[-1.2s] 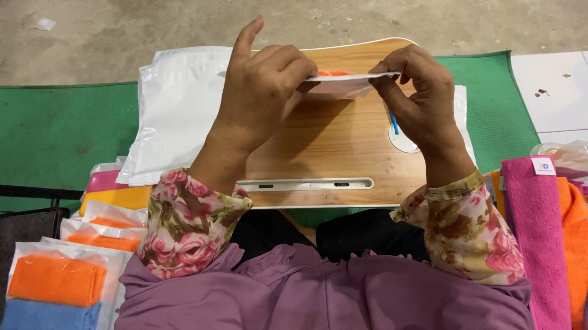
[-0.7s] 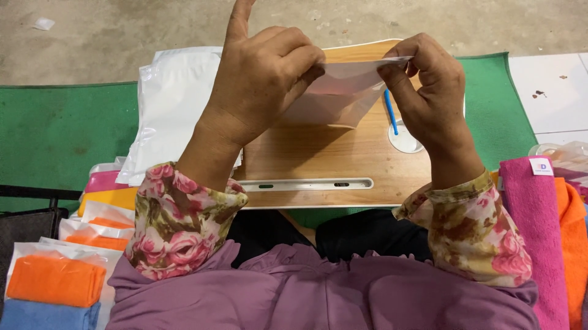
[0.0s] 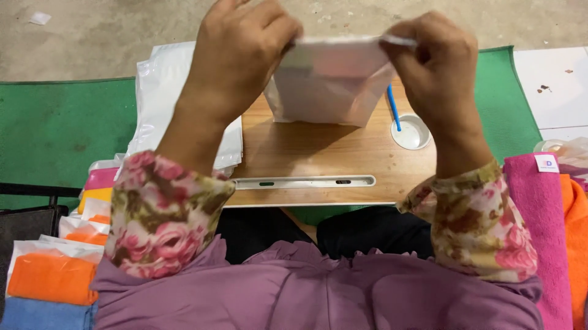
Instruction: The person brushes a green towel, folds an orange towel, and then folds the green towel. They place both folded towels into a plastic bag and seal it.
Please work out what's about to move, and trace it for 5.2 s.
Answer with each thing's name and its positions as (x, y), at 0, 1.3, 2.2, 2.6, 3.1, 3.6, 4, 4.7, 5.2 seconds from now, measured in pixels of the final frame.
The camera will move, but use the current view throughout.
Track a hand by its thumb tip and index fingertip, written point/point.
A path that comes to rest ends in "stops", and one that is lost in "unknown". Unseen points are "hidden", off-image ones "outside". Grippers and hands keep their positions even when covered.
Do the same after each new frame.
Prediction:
plastic bag with green and orange towels: (326, 81) (317, 112) (316, 109) (316, 110) (316, 110) (322, 113) (281, 136) outside outside
left hand: (281, 35)/(285, 42) (317, 178)/(310, 159) (314, 184)/(302, 161) (314, 185)/(302, 160) (308, 180)/(298, 157) (297, 128)/(288, 109) (264, 164)/(237, 132) outside outside
right hand: (387, 41)/(389, 45) (331, 175)/(323, 160) (330, 176)/(319, 159) (330, 176)/(320, 159) (336, 171)/(345, 148) (371, 164)/(388, 141) (345, 187)/(347, 146) (98, 304)/(74, 287) outside

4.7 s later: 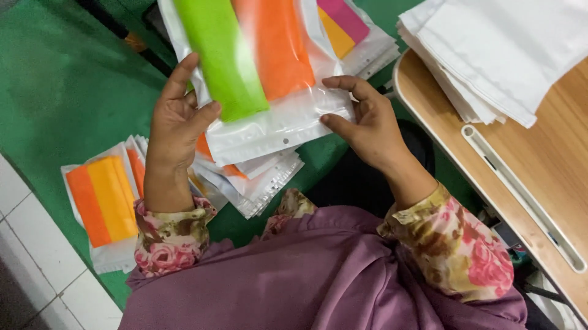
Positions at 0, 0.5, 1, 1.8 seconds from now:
plastic bag with green and orange towels: (255, 60) (177, 137) (202, 152) (202, 152)
plastic bag with orange and blue towels: (245, 70) (245, 70) (245, 70) (234, 61)
left hand: (220, 106)/(194, 58) (153, 173)/(146, 163) (172, 186)/(163, 180) (282, 120)/(286, 83)
right hand: (322, 118)/(325, 86) (247, 165)/(231, 147) (268, 185)/(249, 169) (404, 216)/(390, 198)

